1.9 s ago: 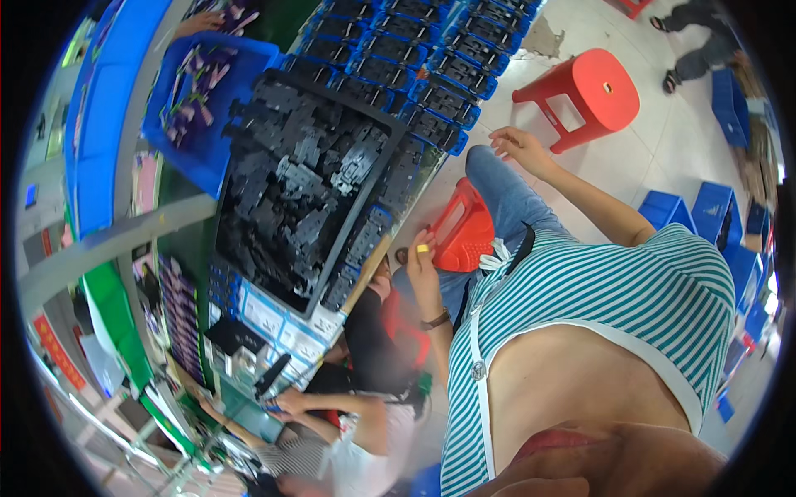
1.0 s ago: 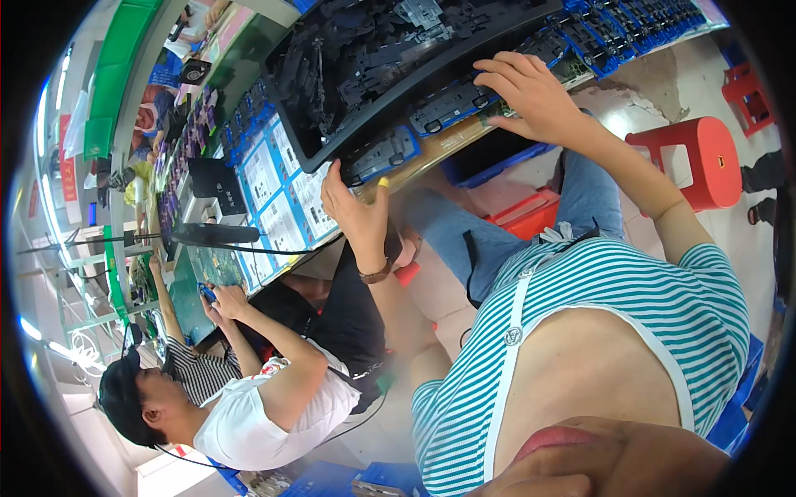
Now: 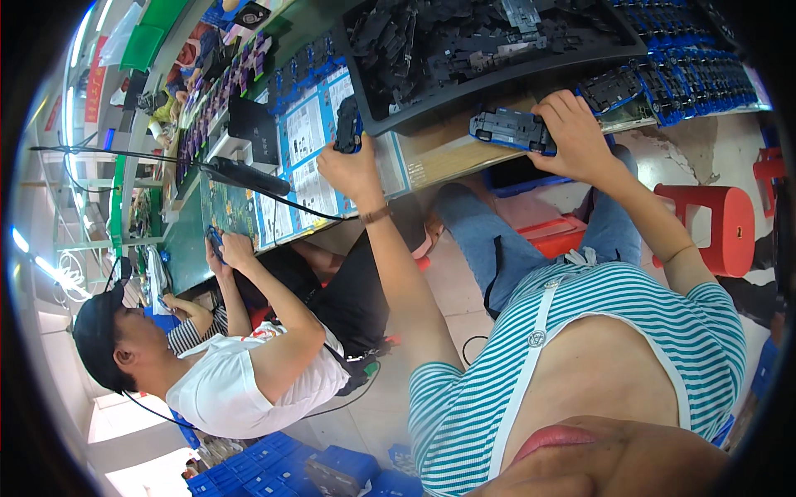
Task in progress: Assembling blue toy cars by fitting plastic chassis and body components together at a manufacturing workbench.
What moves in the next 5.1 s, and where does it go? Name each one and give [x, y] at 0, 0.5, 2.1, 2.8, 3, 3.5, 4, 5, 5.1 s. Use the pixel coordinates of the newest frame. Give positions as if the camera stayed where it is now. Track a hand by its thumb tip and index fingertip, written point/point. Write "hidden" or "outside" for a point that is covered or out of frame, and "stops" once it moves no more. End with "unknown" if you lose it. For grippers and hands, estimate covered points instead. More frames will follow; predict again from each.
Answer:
blue toy car: [350, 125] [353, 139] [346, 95] hidden hidden hidden hidden hidden hidden
blue toy car: [512, 130] [513, 136] [404, 169] [328, 100] [316, 96] hidden hidden hidden hidden
blue toy car: [611, 89] [611, 89] [611, 89] [611, 89] [611, 89] [611, 89] [509, 157] [289, 128] [304, 115]
left hand: [365, 136]/[334, 145] [369, 156]/[335, 156] [426, 193]/[405, 190] [318, 115]/[324, 121] [314, 114]/[317, 123] [577, 124]/[554, 87] [497, 194]/[462, 173] [296, 131]/[289, 140] [281, 144]/[276, 150]
right hand: [541, 151]/[540, 113] [541, 156]/[538, 118] [463, 208]/[449, 144] [601, 174]/[607, 134] [609, 170]/[618, 135] [625, 154]/[630, 132] [630, 165]/[634, 141] [639, 164]/[647, 145] [652, 154]/[664, 139]

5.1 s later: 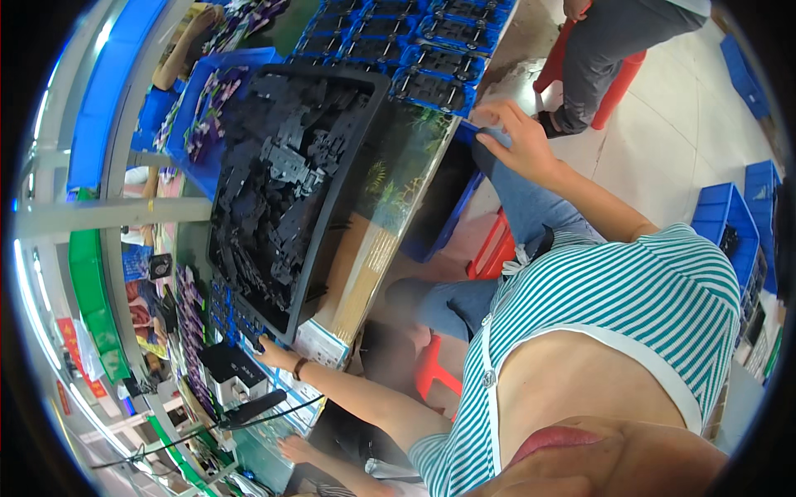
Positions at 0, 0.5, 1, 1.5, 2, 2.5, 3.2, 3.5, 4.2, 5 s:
blue toy car body: [434, 92] [428, 93] [414, 237] [368, 315] [352, 333] [354, 323] [351, 323] [348, 326] [353, 314] [364, 301]
black plastic chassis plate: hidden hidden hidden hidden hidden [353, 285] [362, 308] [356, 316] [358, 312] [368, 302]
left hand: [256, 363]/[257, 367] [402, 260]/[394, 246] [396, 253]/[410, 211] [358, 328]/[358, 289] [350, 336]/[345, 297] [352, 332]/[346, 291] [364, 303]/[357, 281] [352, 318]/[344, 291] [356, 313]/[351, 284] [362, 302]/[360, 281]
right hand: [480, 142]/[477, 117] [456, 121]/[468, 82] [466, 237]/[449, 200] [294, 168]/[298, 137] [280, 131]/[274, 118] [373, 289]/[336, 265] [398, 304]/[357, 279] [392, 267]/[378, 258] [398, 292]/[381, 268] [406, 271]/[388, 254]

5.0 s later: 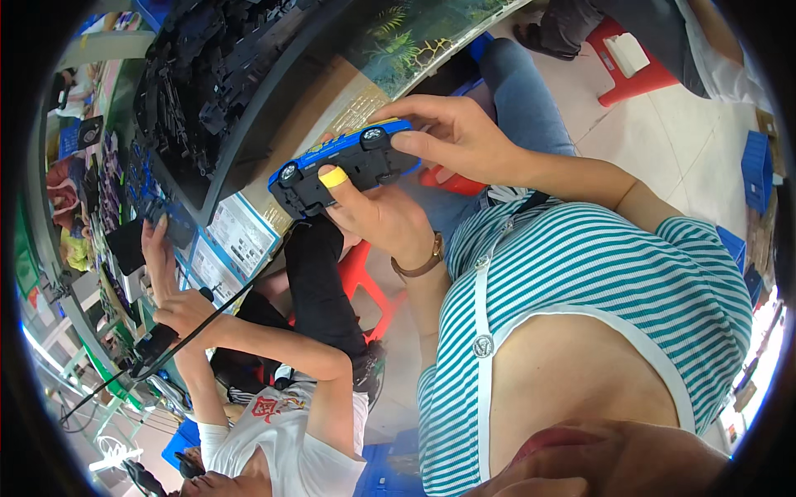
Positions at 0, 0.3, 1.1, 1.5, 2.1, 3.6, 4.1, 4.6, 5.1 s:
blue toy car body: [345, 166] [340, 171] [230, 211] [231, 221] stops
black plastic chassis plate: [345, 171] [340, 175] [230, 211] [230, 222] stops
blue toy car body: hidden hidden hidden outside [483, 19] [388, 134] [362, 157] [361, 153] [365, 141]
left hand: [322, 174]/[323, 145] [324, 176]/[329, 152] [213, 218]/[206, 212] [198, 219]/[190, 213] [407, 89]/[429, 60] [332, 181]/[352, 117] [310, 194]/[315, 139] [304, 192]/[319, 129] [306, 182]/[325, 121]
right hand: [399, 145]/[376, 116] [392, 148]/[370, 121] [474, 79]/[455, 50] [540, 9]/outside [512, 59]/[540, 22] [438, 157]/[421, 98] outside outside outside

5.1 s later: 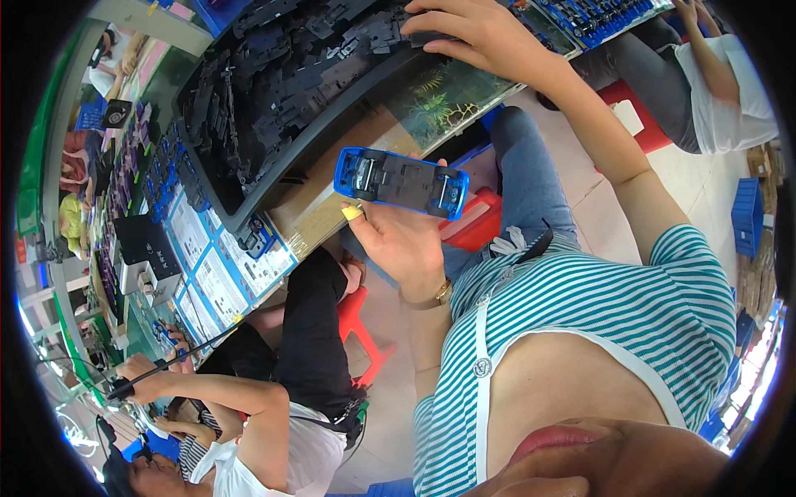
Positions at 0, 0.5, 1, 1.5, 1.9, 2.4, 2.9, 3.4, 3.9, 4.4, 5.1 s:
blue toy car body: [400, 183] [399, 183] [443, 205] [451, 211] [458, 216] [459, 220] [412, 180] [418, 180] [405, 179] [434, 190] [394, 192]
black plastic chassis plate: [417, 34] [407, 123] [438, 213] [444, 217] [451, 228] [446, 230] [430, 173] [421, 179] [405, 180] [438, 192] [393, 195]
left hand: [339, 211]/[366, 159] [339, 206]/[364, 155] [380, 186]/[418, 155] [378, 196]/[421, 167] [381, 187]/[409, 160] [384, 190]/[425, 160] [359, 209]/[376, 159] [394, 188]/[394, 160] [394, 179]/[368, 159] [439, 183]/[388, 158] [365, 201]/[371, 165]
right hand: [433, 46]/[415, 28] [442, 148]/[424, 122] [484, 232]/[459, 253] [474, 182]/[439, 193] [470, 189]/[427, 209] [488, 196]/[438, 188] [454, 197]/[453, 148] [444, 203]/[440, 159] [464, 167]/[455, 125] [416, 167]/[409, 152] [462, 196]/[455, 149]

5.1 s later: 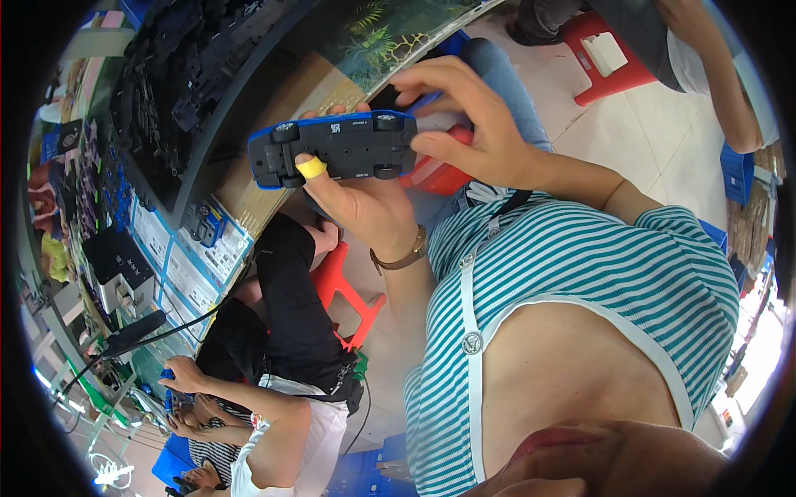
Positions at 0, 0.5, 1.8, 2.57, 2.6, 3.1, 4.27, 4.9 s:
blue toy car body: [332, 149] [335, 149] [366, 136] [363, 128] [359, 131] [339, 139] [346, 152] [353, 159]
black plastic chassis plate: [333, 152] [336, 153] [367, 137] [363, 132] [359, 134] [340, 142] [347, 155] [354, 163]
left hand: [298, 167]/[305, 122] [310, 158]/[313, 121] [340, 140]/[324, 119] [331, 133]/[341, 121] [325, 137]/[336, 122] [307, 160]/[317, 134] [326, 165]/[320, 149] [354, 156]/[326, 148]
right hand: [415, 142]/[399, 86] [400, 144]/[376, 101] [389, 138]/[373, 108] [392, 130]/[376, 86] [394, 134]/[377, 87] [396, 133]/[373, 99] [402, 129]/[372, 108] [389, 150]/[365, 121]

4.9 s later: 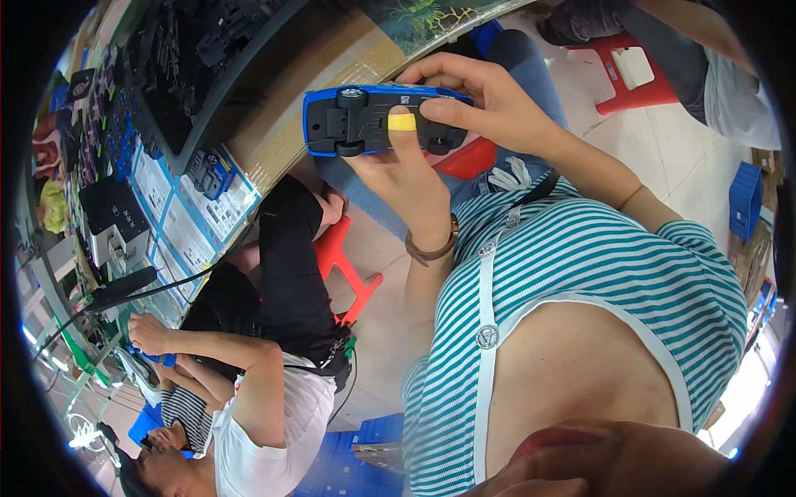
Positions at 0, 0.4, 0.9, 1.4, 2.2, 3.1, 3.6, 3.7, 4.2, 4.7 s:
blue toy car body: [387, 119] [387, 116] [262, 186] [152, 141] hidden hidden hidden hidden hidden hidden
black plastic chassis plate: [387, 123] [387, 118] [263, 188] [152, 141] hidden hidden hidden hidden hidden hidden
blue toy car body: hidden hidden hidden hidden outside [380, 105] [357, 110] stops
left hand: [390, 115]/[357, 105] [377, 120]/[344, 109] [255, 195]/[234, 194] [144, 177]/[140, 170] [353, 64]/[353, 34] [311, 123]/[334, 78] [287, 135]/[309, 86] [287, 136]/[310, 85] [295, 136]/[315, 86] [260, 136]/[279, 84]
right hand: [428, 113]/[404, 83] [424, 111]/[404, 84] [407, 133]/[371, 82] [512, 67]/[495, 53] [542, 20]/[555, 10] outside outside outside outside outside

